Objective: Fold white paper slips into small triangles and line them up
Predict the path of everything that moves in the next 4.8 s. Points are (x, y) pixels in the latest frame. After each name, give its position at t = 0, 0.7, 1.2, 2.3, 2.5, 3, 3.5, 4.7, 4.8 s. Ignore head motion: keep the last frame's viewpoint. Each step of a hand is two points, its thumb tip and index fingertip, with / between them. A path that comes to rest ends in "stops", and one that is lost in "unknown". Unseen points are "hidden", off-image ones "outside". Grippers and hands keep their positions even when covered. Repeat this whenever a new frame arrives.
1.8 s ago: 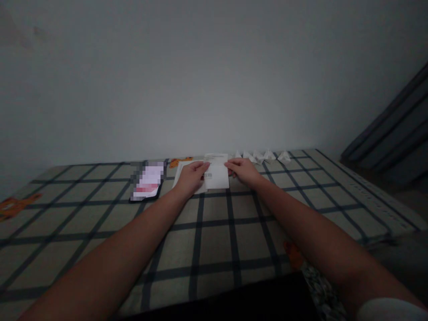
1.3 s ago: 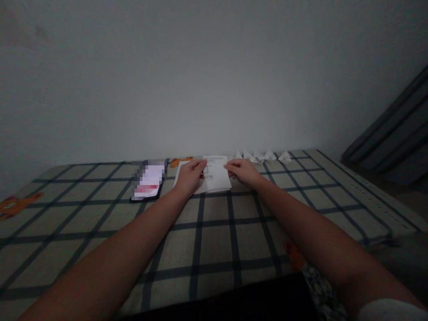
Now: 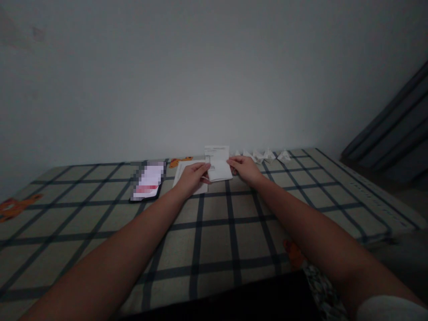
white printed paper slip: (219, 164) (220, 160) (222, 158) (222, 168) (222, 180) (222, 183) (223, 188) (217, 180) (217, 180)
left hand: (210, 165)/(213, 168) (213, 168)/(213, 170) (213, 170)/(213, 170) (206, 166)/(206, 167) (211, 173)/(210, 174) (215, 173)/(216, 173) (217, 175)/(219, 176) (209, 166)/(211, 167) (207, 165)/(209, 166)
right hand: (228, 162)/(227, 166) (230, 158)/(228, 160) (232, 156)/(230, 159) (246, 148)/(237, 151) (226, 165)/(223, 162) (224, 172)/(222, 173) (223, 176)/(222, 176) (227, 173)/(225, 174) (228, 173)/(226, 173)

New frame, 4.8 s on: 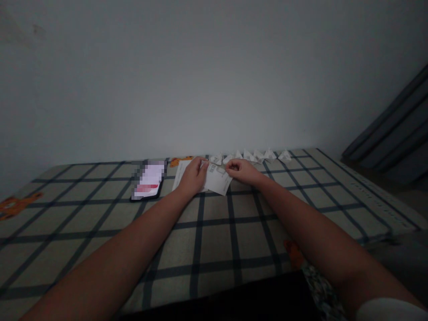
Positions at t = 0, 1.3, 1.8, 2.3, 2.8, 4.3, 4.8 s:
white printed paper slip: (217, 179) (218, 179) (222, 179) (223, 182) (224, 179) (219, 170) (221, 177)
left hand: (208, 164)/(209, 165) (211, 166)/(211, 168) (214, 171)/(214, 169) (214, 172)/(215, 171) (211, 169)/(211, 168) (205, 163)/(205, 163) (210, 167)/(211, 167)
right hand: (229, 172)/(227, 173) (224, 171)/(220, 170) (225, 168)/(225, 168) (226, 170)/(224, 172) (227, 167)/(227, 169) (232, 159)/(231, 164) (227, 166)/(226, 167)

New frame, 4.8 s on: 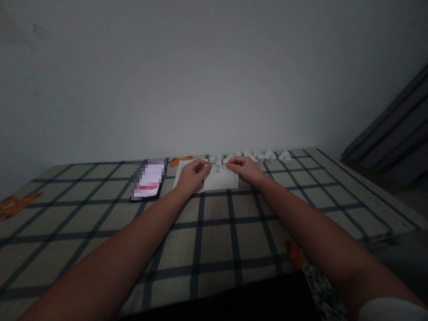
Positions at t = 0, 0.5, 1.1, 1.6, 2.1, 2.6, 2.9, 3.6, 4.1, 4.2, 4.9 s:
white printed paper slip: (221, 177) (221, 180) (217, 173) (218, 172) (219, 169) (221, 174) (217, 178) (220, 180) (221, 180) (221, 180) (213, 185)
left hand: (211, 167)/(211, 167) (213, 169)/(213, 167) (207, 164)/(207, 164) (207, 164)/(207, 163) (201, 160)/(208, 164) (211, 166)/(217, 161) unknown
right hand: (227, 166)/(227, 167) (227, 167)/(225, 169) (232, 160)/(230, 161) (234, 157)/(231, 161) (232, 158)/(233, 162) (229, 162)/(230, 165) (225, 167)/(225, 169) (225, 167)/(226, 170) (227, 165)/(226, 169) (226, 166)/(226, 170) (224, 173)/(224, 181)

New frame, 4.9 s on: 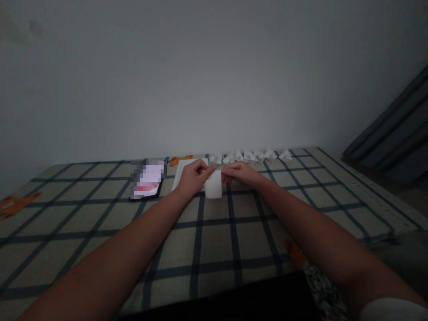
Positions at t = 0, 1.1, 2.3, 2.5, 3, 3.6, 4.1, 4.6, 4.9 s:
white printed paper slip: (213, 185) (219, 179) (221, 183) (220, 183) (219, 180) (221, 177) (222, 175) stops
left hand: (215, 168)/(208, 174) (214, 168)/(214, 172) (218, 172)/(215, 179) (218, 172)/(215, 180) (216, 170)/(213, 177) (212, 165)/(211, 177) (216, 168)/(216, 173) (216, 168)/(215, 176) (216, 168)/(212, 175)
right hand: (224, 173)/(224, 180) (225, 168)/(225, 170) (225, 170)/(226, 173) (225, 170)/(226, 173) (227, 166)/(227, 173) (227, 167)/(227, 171) (229, 164)/(230, 168) stops

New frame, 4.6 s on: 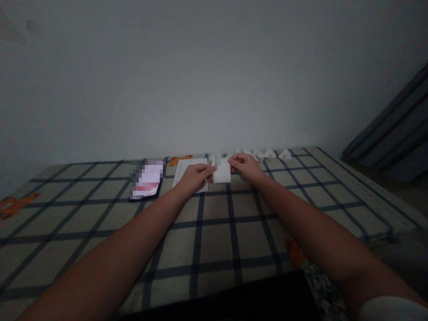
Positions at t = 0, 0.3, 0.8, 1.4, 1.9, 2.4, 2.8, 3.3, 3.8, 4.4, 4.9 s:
white printed paper slip: (221, 171) (219, 172) (219, 169) (223, 180) (222, 172) (218, 173) (221, 181) (222, 186) (217, 180) (215, 178) (216, 177)
left hand: (216, 168)/(214, 176) (215, 167)/(212, 174) (215, 167)/(213, 174) (219, 176)/(216, 183) (212, 168)/(212, 170) (213, 168)/(213, 167) (217, 174)/(216, 175) (219, 177)/(217, 180) (214, 172)/(212, 175) (212, 171)/(209, 173) (211, 169)/(208, 172)
right hand: (229, 162)/(230, 167) (228, 162)/(228, 167) (227, 164)/(229, 165) (223, 170)/(224, 174) (226, 163)/(227, 165) (226, 167)/(229, 169) (223, 171)/(223, 171) (224, 177)/(223, 177) (227, 174)/(227, 176) (229, 175)/(230, 177) (230, 170)/(229, 171)

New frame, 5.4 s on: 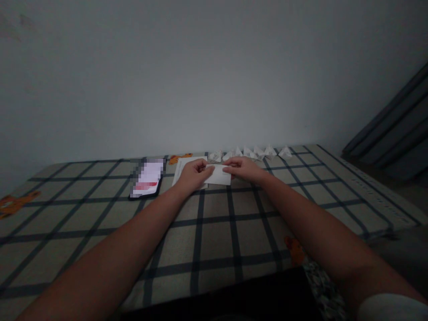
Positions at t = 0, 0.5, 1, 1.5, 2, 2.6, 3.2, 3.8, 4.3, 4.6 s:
right hand: (225, 168)/(223, 170) (225, 167)/(222, 167) (224, 171)/(222, 172) (226, 171)/(225, 173) (228, 171)/(228, 172) (227, 172)/(227, 173) (226, 165)/(227, 170) (227, 165)/(227, 171) (227, 166)/(224, 165) (226, 166)/(222, 160)

